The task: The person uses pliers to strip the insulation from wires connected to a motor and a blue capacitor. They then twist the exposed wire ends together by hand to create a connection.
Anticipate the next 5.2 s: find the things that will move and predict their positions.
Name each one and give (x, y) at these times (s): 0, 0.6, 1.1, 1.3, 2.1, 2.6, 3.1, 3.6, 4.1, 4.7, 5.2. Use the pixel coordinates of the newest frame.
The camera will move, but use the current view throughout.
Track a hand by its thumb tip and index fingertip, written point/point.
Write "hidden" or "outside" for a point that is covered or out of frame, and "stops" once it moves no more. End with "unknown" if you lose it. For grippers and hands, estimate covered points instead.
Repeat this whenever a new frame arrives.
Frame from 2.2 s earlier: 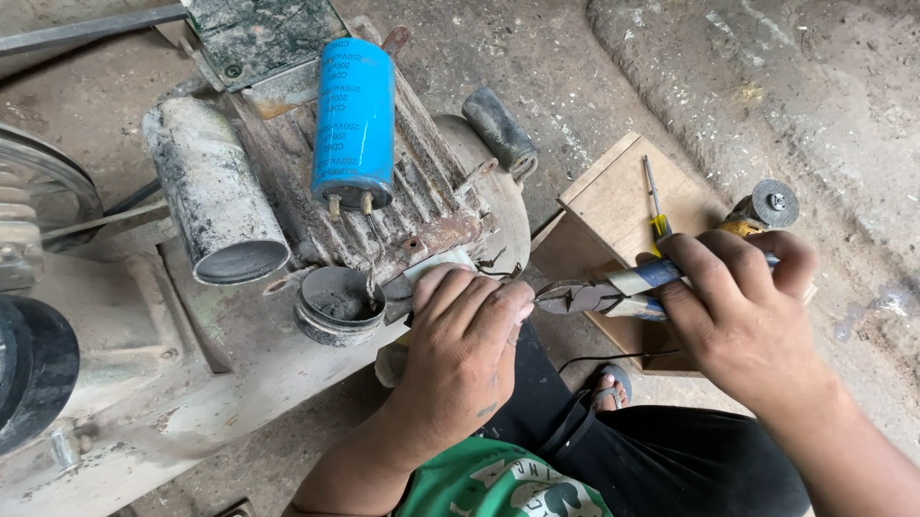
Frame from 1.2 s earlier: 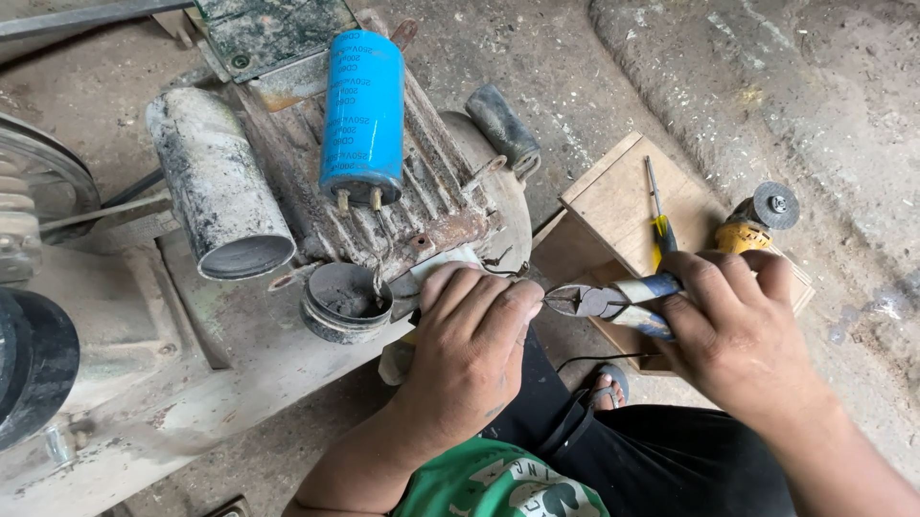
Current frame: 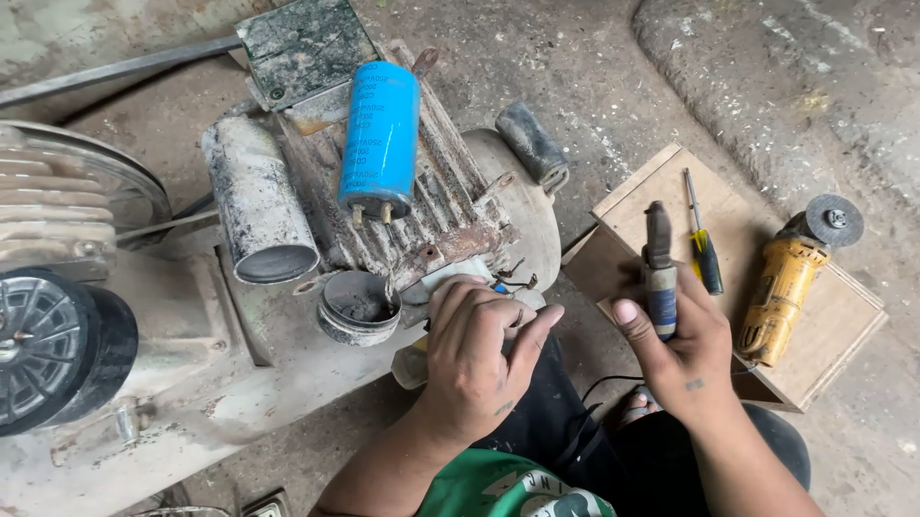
blue-handled cutting pliers: (660, 284) (602, 312) (623, 304) (619, 306) (613, 319) (547, 354) (554, 363) (610, 347) (619, 367) (617, 365) (620, 359)
thin black motor wires: (513, 284) (522, 280) (522, 273) (532, 274) (511, 299) (496, 304) (486, 311) (499, 315) stops
left hand: (560, 311)/(525, 320) (519, 312)/(536, 276) (538, 309)/(547, 283) (548, 307)/(544, 285) (507, 333)/(502, 327) (497, 366)/(496, 353) (500, 370)/(497, 367) (504, 371)/(517, 362) (505, 379)/(520, 369) (498, 377)/(517, 381) (495, 374)/(510, 373)
right hand: (617, 309)/(617, 304) (610, 323)/(620, 305) (586, 322)/(589, 291) (570, 329)/(568, 302) (565, 326)/(567, 309) (525, 369)/(523, 344) (509, 368)/(511, 344) (584, 367)/(599, 343) (612, 386)/(632, 364) (643, 348)/(657, 362) (592, 391)/(598, 376)

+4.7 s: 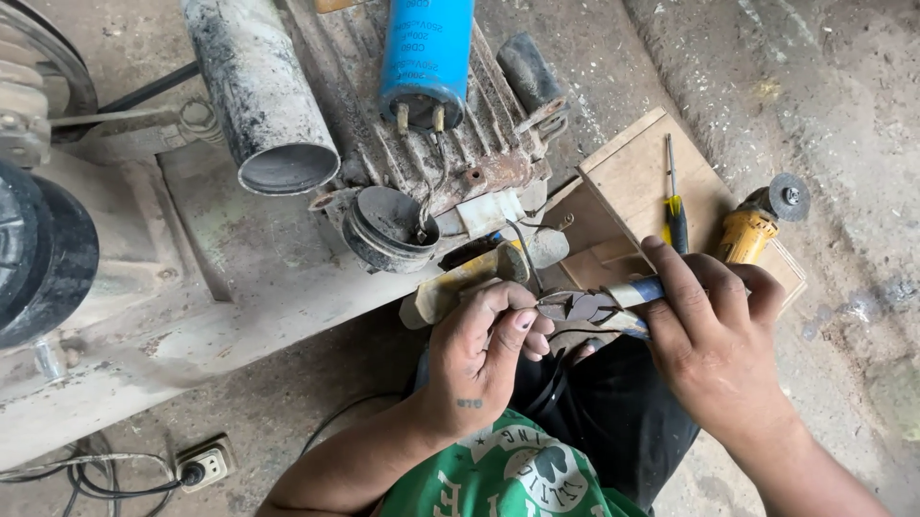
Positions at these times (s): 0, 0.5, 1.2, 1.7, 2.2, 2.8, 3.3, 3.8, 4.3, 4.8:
blue-handled cutting pliers: (624, 307) (625, 290) (639, 239) (608, 295) (707, 345) (658, 358) (643, 311) (626, 300) (656, 270) (612, 238)
thin black motor wires: (528, 253) (527, 261) (529, 229) (528, 237) (526, 246) (526, 246) (522, 249) (529, 245) (523, 242) (533, 228)
left hand: (521, 313)/(535, 318) (520, 309)/(532, 310) (556, 299)/(563, 284) (519, 295)/(514, 279) (577, 323)/(571, 309) (546, 310)/(541, 292) (538, 317)/(549, 304) (547, 317)/(551, 297) (542, 312)/(546, 298) (483, 152)/(491, 150)
right hand: (653, 292)/(663, 306) (597, 332)/(600, 318) (564, 274)/(545, 256) (553, 283)/(528, 270) (542, 267)/(541, 265) (544, 284)/(540, 276) (617, 307)/(622, 277) (626, 302)/(635, 288) (608, 287)/(628, 280) (590, 263)/(609, 271)

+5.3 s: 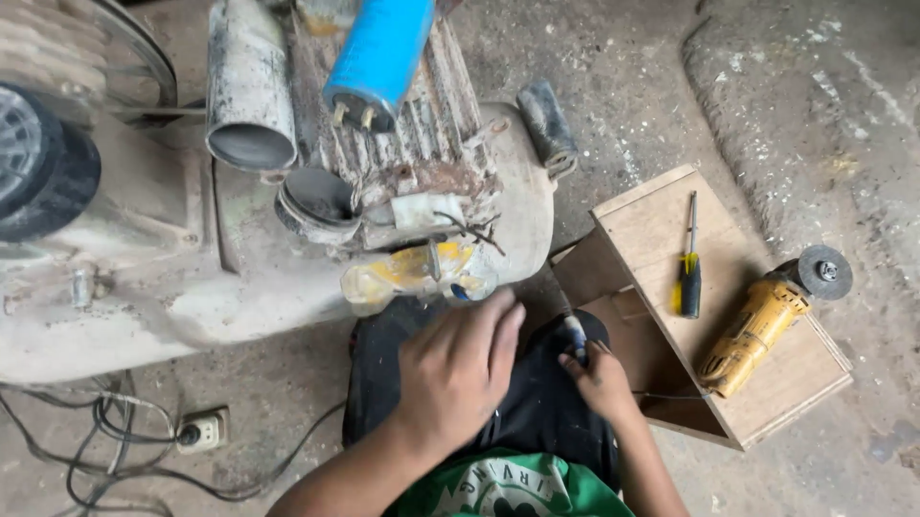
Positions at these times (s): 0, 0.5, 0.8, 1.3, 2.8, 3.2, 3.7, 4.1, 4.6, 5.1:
blue-handled cutting pliers: (572, 329) (568, 328) (567, 329) (645, 233) (583, 219) stops
left hand: (513, 310)/(500, 282) (516, 240)/(512, 238) (523, 239)/(520, 221) (503, 267)/(507, 250) (508, 297)/(503, 277) (498, 249)/(498, 223) (510, 248)/(511, 237) (516, 251)/(518, 238) (509, 246)/(511, 245) (510, 246)/(508, 235)
right hand: (562, 354)/(576, 359) (561, 362)/(578, 354) (559, 358)/(576, 352) (622, 264)/(642, 255) (493, 218)/(501, 220) (533, 235)/(528, 227) (546, 248)/(542, 234) (553, 242)/(551, 250) (546, 233)/(549, 249) (542, 233)/(546, 243)

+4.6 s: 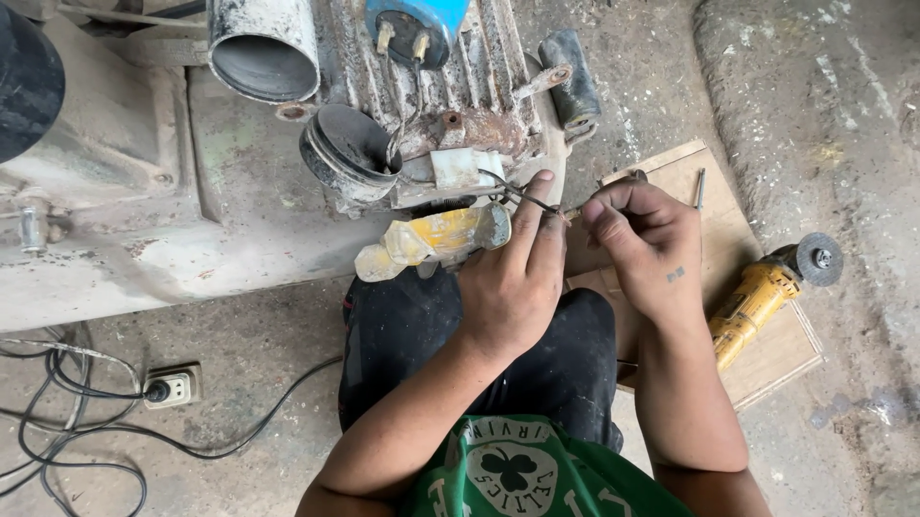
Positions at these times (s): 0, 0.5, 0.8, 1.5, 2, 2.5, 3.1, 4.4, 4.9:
thin black motor wires: (528, 198) (530, 198) (530, 199) (580, 191) (559, 185) (555, 182) (559, 157) (557, 195) (576, 211)
left hand: (555, 215)/(557, 214) (559, 215)/(556, 202) (556, 267)/(568, 247) (569, 198)/(575, 190) (554, 180)/(567, 172) (553, 177)/(567, 174) (529, 176)/(595, 167) (560, 207)/(575, 198) (564, 207)/(575, 212)
right hand: (588, 203)/(587, 221) (589, 202)/(589, 214) (602, 214)/(600, 214) (584, 208)/(578, 204) (559, 197)/(555, 192) (552, 187)/(552, 185) (553, 175)/(549, 177) (572, 209)/(565, 209) (565, 236)/(575, 217)

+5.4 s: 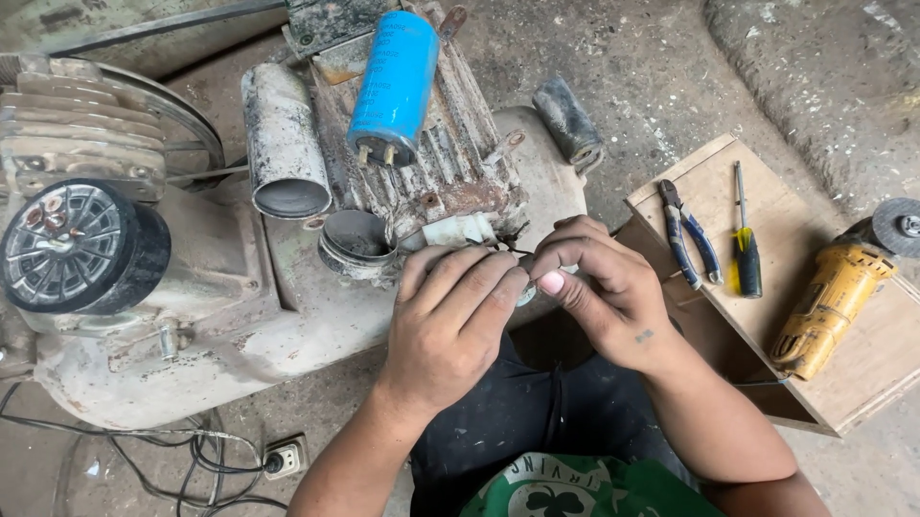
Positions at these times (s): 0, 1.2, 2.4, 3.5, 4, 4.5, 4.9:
right hand: (542, 275)/(534, 274) (534, 287)/(541, 288) (543, 293)/(543, 290) (548, 275)/(544, 275) (550, 288)/(549, 279) (569, 265)/(563, 283) (548, 300)/(544, 279)

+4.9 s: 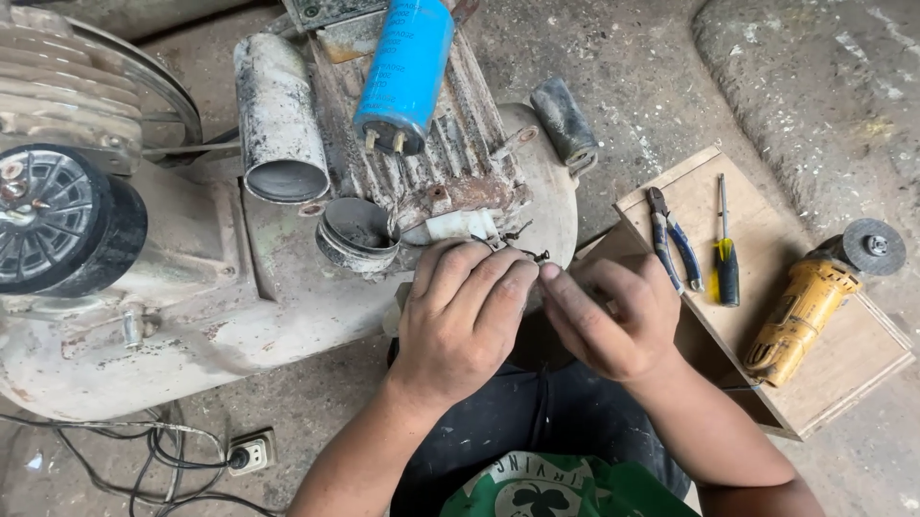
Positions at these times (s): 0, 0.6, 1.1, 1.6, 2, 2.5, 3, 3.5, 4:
thin black motor wires: (528, 253) (538, 253) (547, 251) (540, 253) (522, 244) (521, 242) (523, 246) (532, 245) (549, 255)
left hand: (524, 269)/(535, 268) (535, 271)/(546, 258) (533, 258)/(549, 250) (537, 261)/(547, 252) (532, 258)/(544, 250) (530, 259)/(542, 254) (533, 264)/(549, 258) (537, 268)/(552, 260) (525, 258)/(539, 251)
right hand: (550, 299)/(548, 277) (561, 272)/(566, 269) (547, 275)/(584, 265) (560, 267)/(552, 279) (557, 285)/(577, 274) (591, 276)/(571, 276) (569, 266)/(558, 257) (565, 259)/(563, 265) (554, 275)/(562, 252)

